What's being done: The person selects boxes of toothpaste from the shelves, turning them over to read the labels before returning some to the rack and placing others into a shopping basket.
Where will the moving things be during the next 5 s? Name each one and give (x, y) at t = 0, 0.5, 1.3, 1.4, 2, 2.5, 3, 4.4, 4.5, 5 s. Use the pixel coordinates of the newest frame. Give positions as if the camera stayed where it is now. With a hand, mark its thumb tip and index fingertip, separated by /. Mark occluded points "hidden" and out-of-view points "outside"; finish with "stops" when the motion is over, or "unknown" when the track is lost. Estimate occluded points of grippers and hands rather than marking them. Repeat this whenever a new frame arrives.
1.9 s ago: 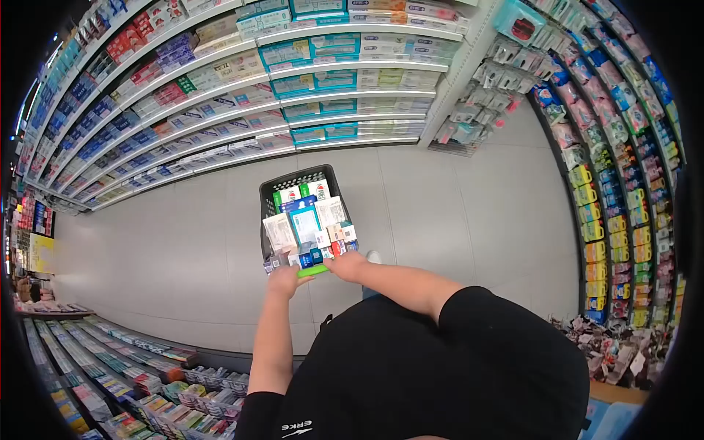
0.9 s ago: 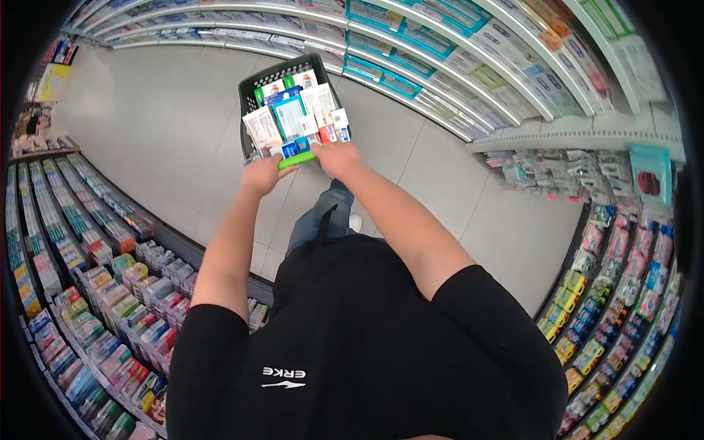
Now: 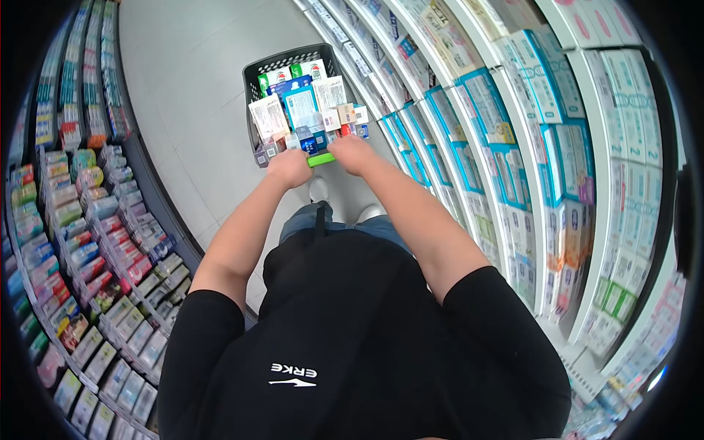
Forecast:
black shopping basket cart with green handle: (299, 103) (329, 122) (372, 210) (376, 229) (418, 231) (418, 250) (418, 250) (371, 208) (370, 208) (363, 202)
white and pink toothpaste box: (330, 119) (330, 119) (330, 119) (330, 119) (382, 196) (409, 215) (441, 248) (563, 236) stops
left hand: (309, 168)/(304, 166) (332, 186)/(326, 185) (387, 238)/(377, 237) (400, 251)/(386, 251) (407, 265)/(393, 270) (411, 262)/(404, 247) (442, 265)/(445, 253) (423, 270)/(418, 258) stops
right hand: (342, 157)/(337, 155) (357, 174)/(349, 170) (392, 235)/(394, 222) (401, 246)/(403, 233) (388, 220)/(385, 214) (454, 261)/(458, 231) (481, 309)/(494, 278) (562, 253)/(577, 245) (560, 255)/(576, 246) (565, 252)/(569, 250)

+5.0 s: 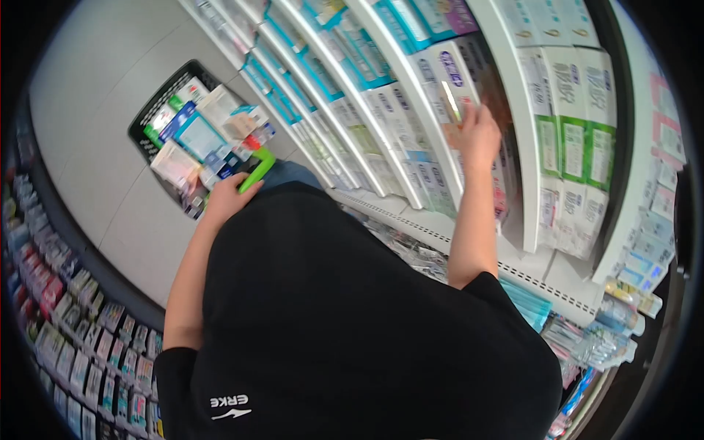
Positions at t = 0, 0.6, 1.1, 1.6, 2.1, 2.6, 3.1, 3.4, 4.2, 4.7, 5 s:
white and pink toothpaste box: (458, 92) (461, 89) (461, 101) (461, 101) (461, 101) (461, 101) (461, 101) (461, 101) (488, 132) (490, 176) (487, 178)
white and orange toothpaste box: (239, 125) (239, 125) (235, 121) (266, 138) (362, 172) (434, 224) (371, 249) (308, 252) (258, 252) (280, 234) (276, 237)
left hand: (263, 183)/(253, 179) (249, 146)/(226, 122) (225, 131)/(224, 111) (201, 129)/(209, 118) (286, 163)/(298, 156) (355, 230)/(338, 184) (362, 277)/(356, 233) (306, 265)/(307, 236) (252, 265)/(256, 233) (274, 246)/(283, 218) (269, 248)/(278, 223)
right hand: (470, 107)/(478, 108) (465, 111)/(486, 95) (418, 171)/(424, 152) (366, 161)/(384, 126) (414, 178)/(421, 147) (407, 245)/(417, 215) (383, 279)/(395, 256) (388, 252)/(399, 220) (484, 154)/(499, 145) (490, 196)/(504, 182) (491, 198)/(504, 185)

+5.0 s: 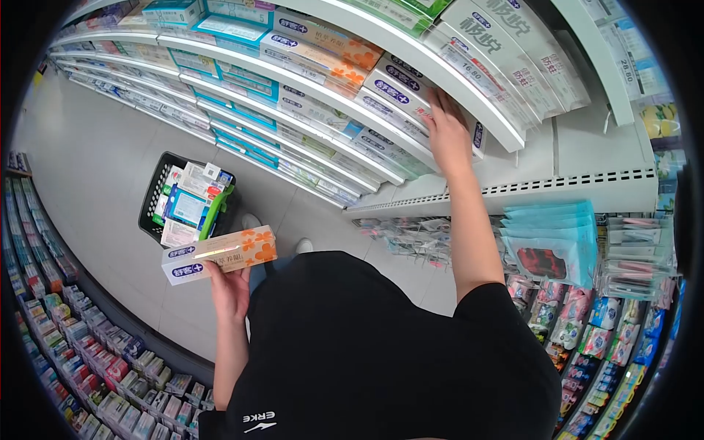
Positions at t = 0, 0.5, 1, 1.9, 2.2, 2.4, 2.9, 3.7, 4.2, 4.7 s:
black shopping basket cart with green handle: (185, 202) (185, 202) (185, 202) (184, 208) (183, 206) (182, 207) (179, 209) (164, 201) (139, 186) (118, 165)
white and pink toothpaste box: (409, 101) (411, 101) (408, 104) (426, 111) stops
white and orange toothpaste box: (219, 254) (223, 254) (232, 249) (289, 64) (302, 44) (309, 47) (313, 46) (320, 45) stops
teal and white toothpaste box: (211, 172) (211, 172) (211, 172) (211, 172) (211, 172) (211, 172) (211, 172) (211, 172) (211, 172) (172, 154)
left hand: (204, 261)/(218, 242) (208, 261)/(224, 242) (219, 255)/(234, 237) (221, 227)/(201, 225) (214, 221)/(206, 234) (213, 220)/(206, 233) (209, 223)/(203, 233) (201, 222)/(196, 228) (170, 208)/(165, 216) (146, 190)/(142, 201)
right hand: (427, 118)/(432, 95) (432, 118)/(434, 95) (425, 121)/(432, 100) (321, 95)/(312, 57) (324, 65)/(312, 27) (325, 80)/(329, 35) (324, 67)/(334, 42) (202, 212)/(205, 208) (164, 198)/(172, 187) (152, 157)/(165, 142)

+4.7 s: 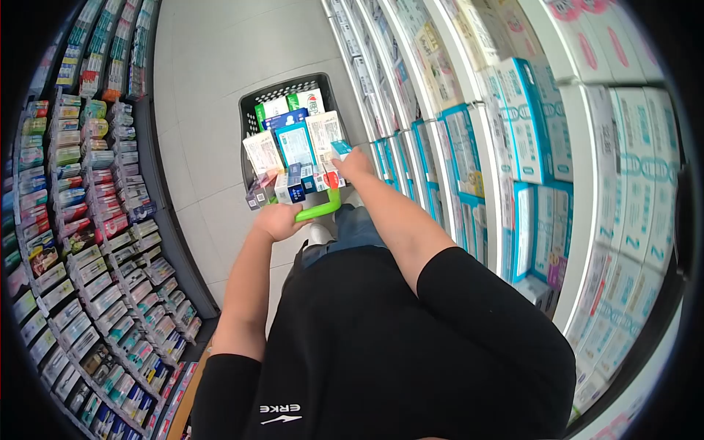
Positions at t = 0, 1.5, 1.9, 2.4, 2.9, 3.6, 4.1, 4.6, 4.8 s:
black shopping basket cart with green handle: (293, 141) (260, 68) (260, 68) (263, 76) (265, 77) (283, 43) stops
teal and white toothpaste box: (342, 150) (358, 158) (362, 153) (533, 117) stops
left hand: (312, 221)/(295, 217) (349, 154)/(364, 147) (347, 174)/(367, 154) (287, 138)/(282, 128) (291, 138)/(289, 124) (537, 46)/(526, 65) (536, 45)/(526, 63) (427, 52)/(434, 41) (280, 122)/(276, 117)
right hand: (332, 160)/(355, 154) (360, 219)/(379, 184) (354, 188)/(390, 147) (524, 150)/(543, 118) (544, 150)/(556, 146) (530, 146)/(563, 165) (529, 146)/(564, 158) (524, 173)/(565, 172) (448, 220)/(469, 203)

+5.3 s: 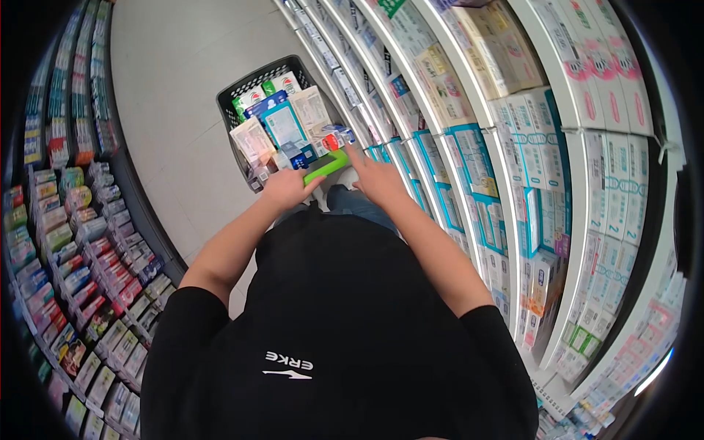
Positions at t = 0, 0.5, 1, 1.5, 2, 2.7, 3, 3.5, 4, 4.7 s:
black shopping basket cart with green handle: (282, 123) (264, 91) (266, 41) (241, 17) (209, 3) outside stops
purple and black toothpaste box: (257, 179) (257, 179) (257, 179) (257, 179) (257, 179) (212, 101) (182, 69) (276, 28) (304, 15) outside
left hand: (320, 181)/(299, 184) (315, 167)/(294, 171) (292, 126)/(274, 132) (258, 77)/(241, 85) (234, 37)/(224, 51) (200, 76)/(202, 50) (173, 34)/(174, 28) outside outside outside
right hand: (358, 184)/(353, 153) (337, 150)/(339, 146) (320, 114)/(315, 100) (349, 86)/(346, 81) (368, 96)/(372, 100) (360, 136)/(365, 141) (353, 121)/(354, 127) outside outside outside

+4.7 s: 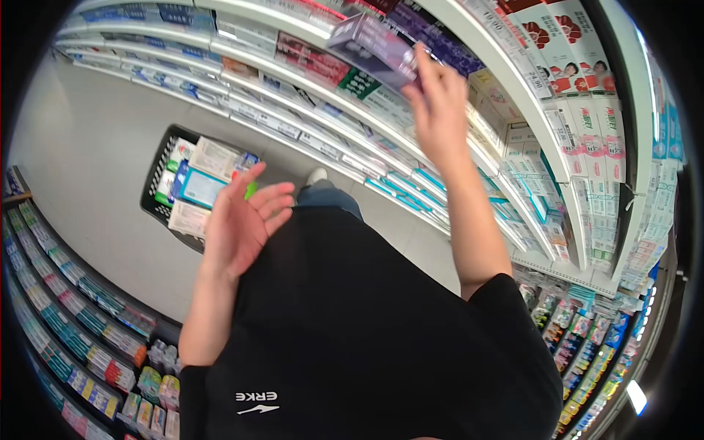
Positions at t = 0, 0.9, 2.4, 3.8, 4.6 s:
purple and black toothpaste box: (380, 53) (419, 34) (427, 32) (436, 44) (436, 44)
left hand: (235, 179)/(265, 166) (351, 30)/outside (398, 29)/(387, 4) (372, 43)/(371, 28) (366, 28)/outside
right hand: (406, 89)/(418, 49) (444, 58)/(451, 47) (442, 58)/(459, 40) (446, 93)/(460, 85) (443, 93)/(459, 87)

